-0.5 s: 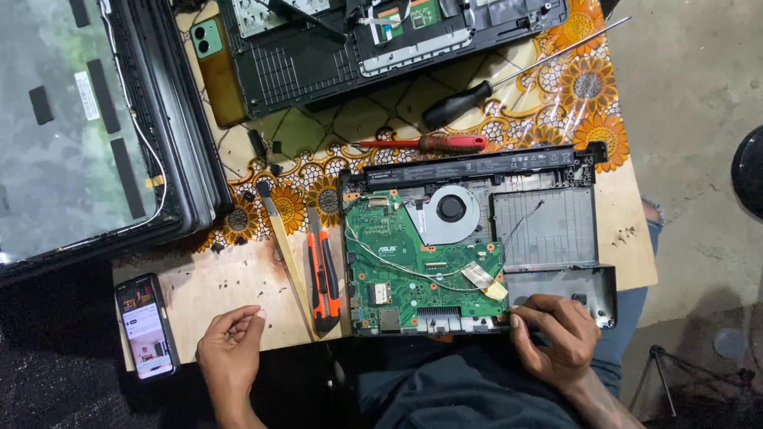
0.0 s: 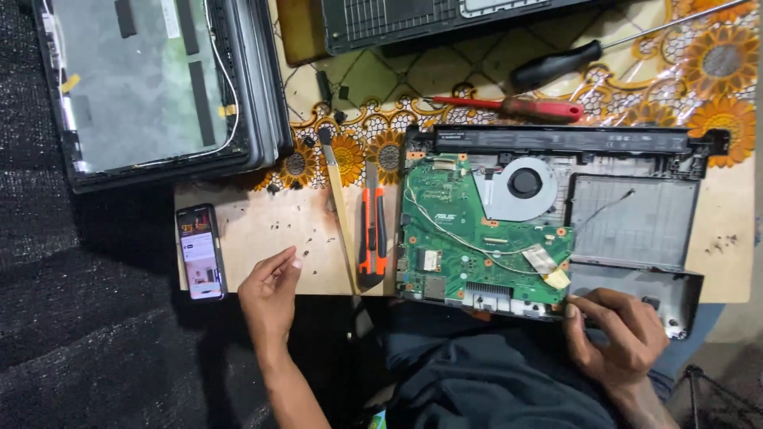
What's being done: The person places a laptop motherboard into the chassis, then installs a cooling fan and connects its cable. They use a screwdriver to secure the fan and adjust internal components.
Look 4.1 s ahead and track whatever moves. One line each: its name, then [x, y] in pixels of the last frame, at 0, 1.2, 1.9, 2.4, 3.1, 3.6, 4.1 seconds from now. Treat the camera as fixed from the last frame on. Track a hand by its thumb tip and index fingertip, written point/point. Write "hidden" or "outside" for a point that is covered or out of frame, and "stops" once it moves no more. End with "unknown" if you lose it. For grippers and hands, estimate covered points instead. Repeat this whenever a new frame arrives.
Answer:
red screwdriver with wrapped handle: [513, 107] [513, 107] [543, 87] outside [761, 300] [755, 302] [740, 304]
left hand: [298, 263]/[293, 248] [461, 302]/[464, 300] [456, 313]/[454, 305] [298, 267]/[299, 260] [313, 267]/[315, 254] [293, 270]/[289, 258] [297, 264]/[288, 252]
right hand: [573, 303]/[573, 304] [590, 177]/[591, 152] [581, 109]/[601, 88] outside outside outside outside

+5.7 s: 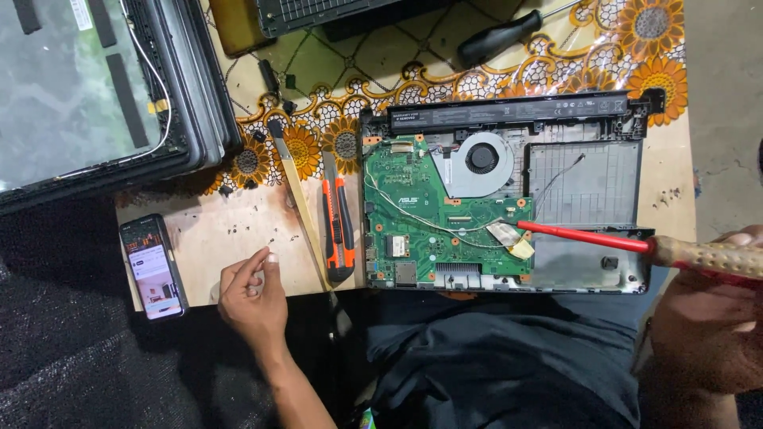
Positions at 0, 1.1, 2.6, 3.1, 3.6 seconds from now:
red screwdriver with wrapped handle: [662, 250] [616, 275] [554, 313] [552, 307] [584, 274]
tiny black screw: hidden hidden [459, 258] [471, 252] [501, 228]
left hand: [270, 259]/[262, 249] [323, 263]/[321, 259] [458, 274]/[453, 249] [475, 280]/[470, 248] [468, 260]/[463, 233]
right hand: [732, 249]/[728, 249] [709, 317]/[720, 279] [623, 378]/[619, 331] [607, 379]/[612, 341] [623, 311]/[643, 281]

